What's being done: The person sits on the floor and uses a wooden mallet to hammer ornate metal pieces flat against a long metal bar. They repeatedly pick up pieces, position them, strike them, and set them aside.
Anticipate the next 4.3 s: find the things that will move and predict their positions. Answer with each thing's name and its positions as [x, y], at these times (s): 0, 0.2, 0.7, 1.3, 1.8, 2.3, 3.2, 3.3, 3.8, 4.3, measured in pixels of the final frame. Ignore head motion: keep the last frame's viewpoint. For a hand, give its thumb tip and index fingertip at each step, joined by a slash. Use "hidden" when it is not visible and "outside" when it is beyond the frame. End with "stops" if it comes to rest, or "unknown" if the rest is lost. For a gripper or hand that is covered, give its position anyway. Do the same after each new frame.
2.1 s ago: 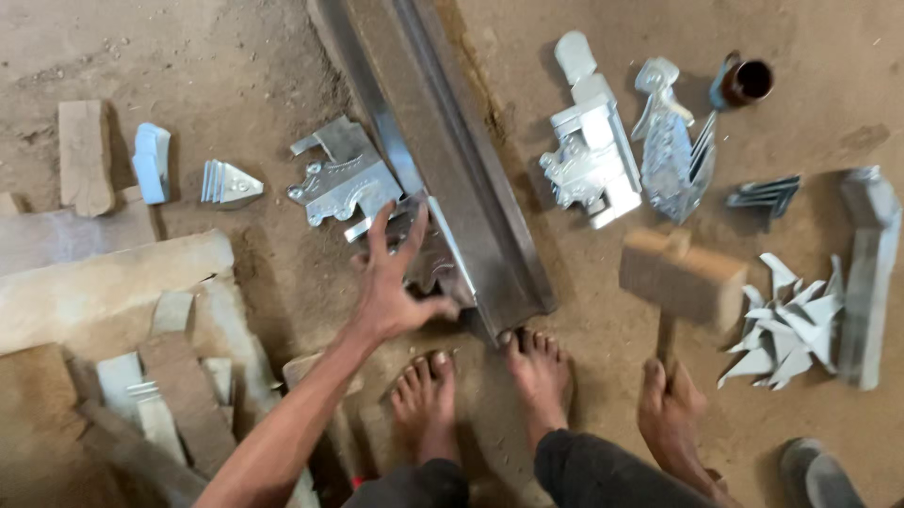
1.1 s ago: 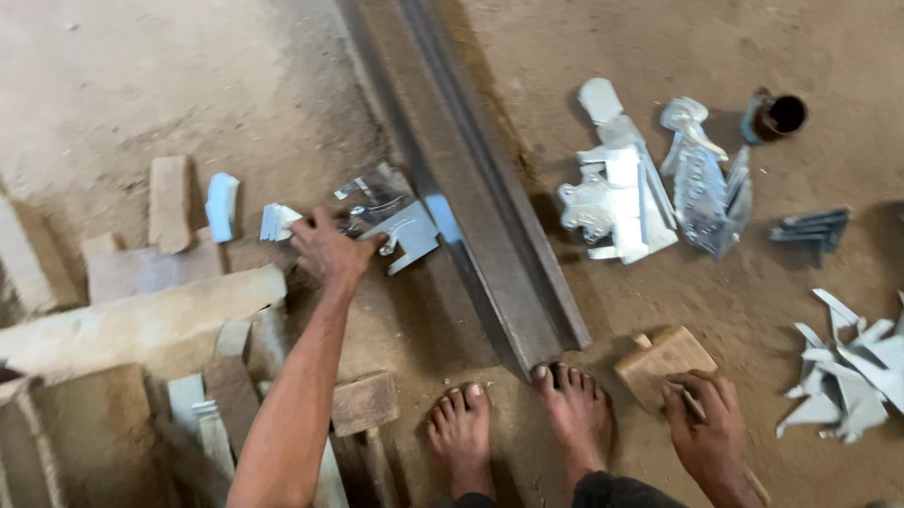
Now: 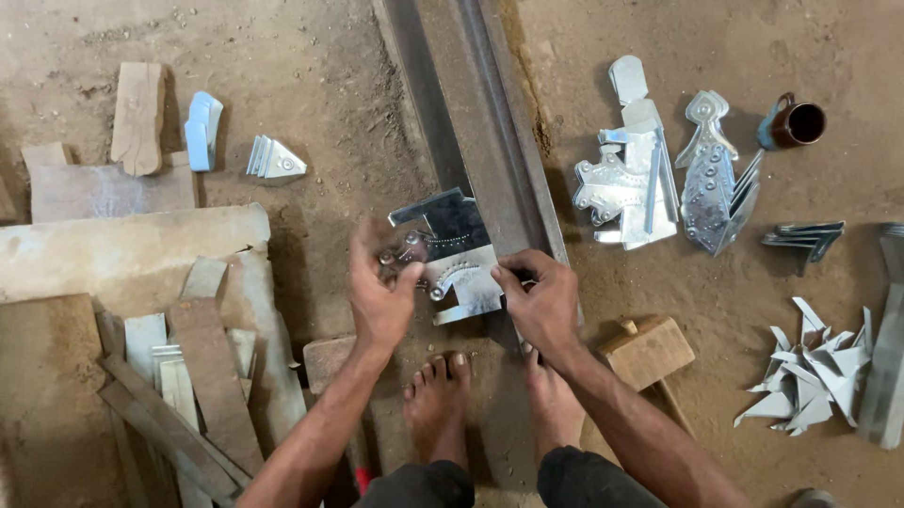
wooden mallet: [651, 361] [651, 361] [653, 370] [886, 503] [589, 294] [806, 224] [798, 192] [886, 481] [533, 180] [892, 305]
ornate embossed metal plate: [444, 258] [450, 255] [452, 256] [455, 254] [456, 251] [462, 251] [458, 246] [460, 244] stops
left hand: [424, 257]/[376, 222] [489, 299]/[449, 212] [487, 309]/[468, 219] [490, 307]/[472, 217] [491, 304]/[470, 214] [494, 299]/[442, 195] [485, 294]/[447, 179] [485, 294]/[448, 179] [485, 290]/[447, 170] [490, 285]/[449, 166]
right hand: [499, 269]/[503, 262] [492, 273]/[497, 267] [672, 427]/[699, 416] [744, 472]/[706, 438] [608, 358]/[608, 349] [673, 324]/[636, 337] [710, 324]/[670, 337] [692, 377]/[681, 357] [625, 279]/[615, 284] [676, 296]/[644, 305]

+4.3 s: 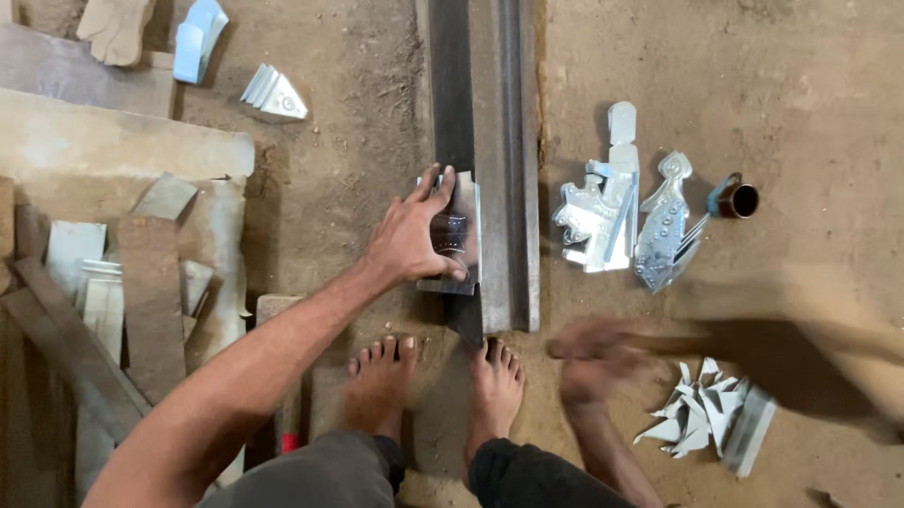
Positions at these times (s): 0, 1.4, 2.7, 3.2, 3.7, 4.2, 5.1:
wooden mallet: [784, 353] [639, 210] [779, 425] [648, 242] [560, 219] [646, 251] [635, 249]
left hand: [463, 281]/[450, 162] [476, 279]/[460, 146] [482, 268]/[463, 144] [478, 270]/[464, 146] [476, 270]/[465, 143] [467, 272]/[447, 151] [465, 283]/[438, 166]
right hand: [621, 322]/[592, 326] [588, 285]/[567, 303] [688, 393]/[645, 371] [585, 336]/[564, 345] [559, 284]/[549, 313] [586, 312]/[564, 327] [604, 339]/[580, 344]

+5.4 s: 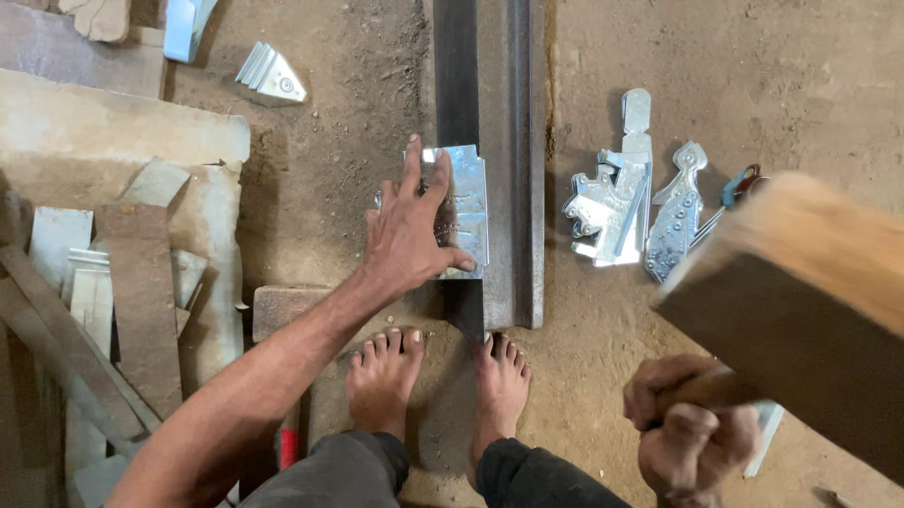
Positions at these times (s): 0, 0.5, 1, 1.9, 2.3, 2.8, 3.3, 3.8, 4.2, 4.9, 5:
wooden mallet: [791, 317] [733, 279] [759, 344] [763, 208] [730, 165] [768, 450] [622, 193] [668, 206] [534, 236] [715, 193] [812, 322]
left hand: [473, 278]/[442, 154] [474, 277]/[447, 153] [471, 276]/[448, 153] [472, 271]/[451, 150] [474, 267]/[453, 146] [475, 272]/[456, 147] [474, 271]/[452, 142] [481, 265]/[471, 142] [480, 258]/[475, 150] stops
right hand: [709, 408]/[661, 383] [651, 372]/[622, 380] [626, 363]/[602, 369] [657, 317]/[635, 325] [641, 287]/[622, 310] [684, 389]/[663, 397] [625, 309]/[605, 317] [645, 326]/[618, 341] [561, 335]/[554, 350] [611, 298]/[581, 309] [630, 308]/[590, 314]

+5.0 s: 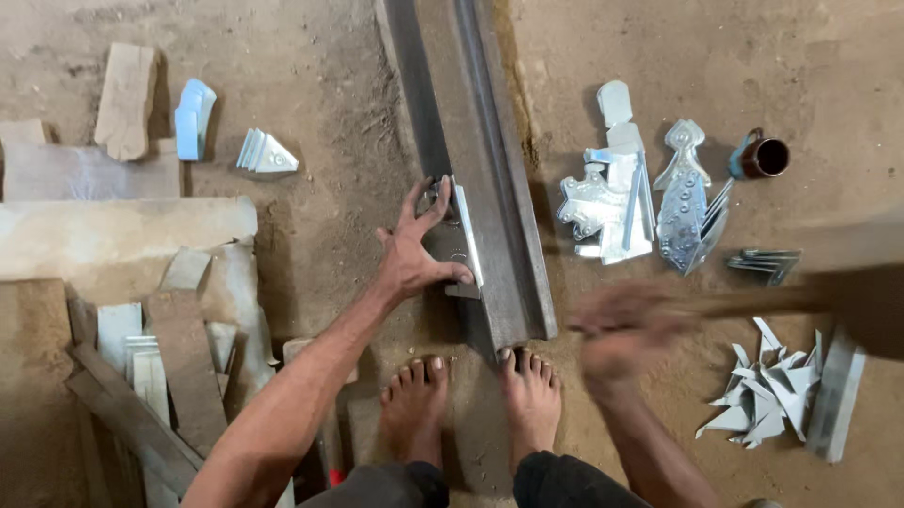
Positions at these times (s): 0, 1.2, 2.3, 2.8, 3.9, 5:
wooden mallet: [840, 289] [578, 236] [670, 314] [660, 388] [692, 430] [692, 430]
ornate embossed metal plate: [452, 240] [453, 238] [442, 250] [631, 222] [625, 201] [612, 249]
left hand: [482, 283]/[454, 176] [478, 282]/[454, 181] [441, 327]/[450, 228] [554, 243]/[534, 187] [476, 387]/[471, 359] [481, 404]/[474, 387]
right hand: [635, 305]/[596, 317] [599, 329]/[578, 346] [643, 385]/[656, 396] [671, 448]/[686, 442] [636, 196]/[663, 185] [613, 381]/[632, 363]

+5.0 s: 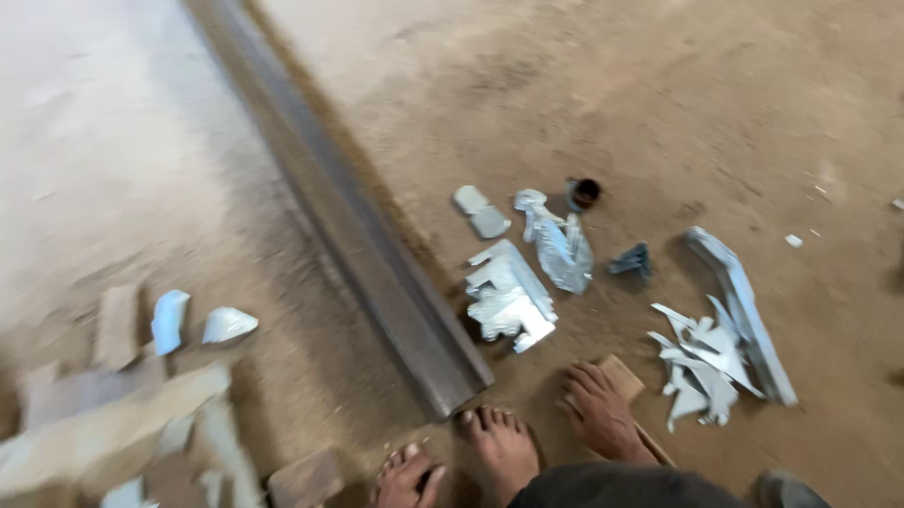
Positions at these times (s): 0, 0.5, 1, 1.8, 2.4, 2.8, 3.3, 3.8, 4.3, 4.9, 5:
long steel rail: [346, 219] [346, 219] [346, 219] [356, 251] [416, 246] [410, 253] [403, 255] [376, 197] [320, 113] [291, 61] [290, 61]
left hand: [452, 461]/[444, 450] outside/[470, 498] [425, 401]/[458, 403] [424, 393]/[441, 388] [473, 365]/[472, 355] [473, 378]/[470, 366] [414, 439]/[416, 434] [330, 131]/[295, 147] [337, 137]/[301, 157] [229, 2]/[240, 30] outside/[229, 18]
right hand: [556, 399]/[562, 377] [538, 389]/[535, 363] [493, 338]/[460, 305] [419, 401]/[438, 323] [500, 335]/[503, 337] [499, 342]/[503, 349] [555, 407]/[551, 411] [371, 148]/[383, 140] outside/[271, 7] outside/[281, 12] outside/[276, 8]

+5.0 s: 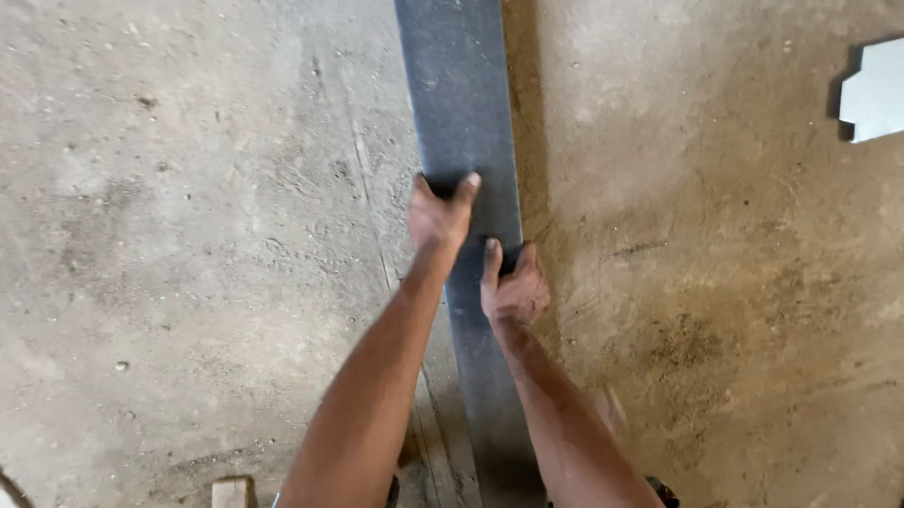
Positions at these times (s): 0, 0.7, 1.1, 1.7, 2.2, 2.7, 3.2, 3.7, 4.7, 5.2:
long steel rail: [477, 226] [384, 255] [432, 303] [413, 306] [427, 404] outside outside outside stops
left hand: [488, 175]/[429, 175] [397, 293]/[372, 310] [466, 447]/[468, 455] [434, 430]/[388, 431] [435, 450]/[396, 428] [440, 490]/[427, 478] outside outside outside outside
right hand: [485, 222]/[515, 242] [445, 332]/[467, 335] [490, 434]/[499, 443] [429, 402]/[443, 392] [423, 397]/[457, 390] unknown

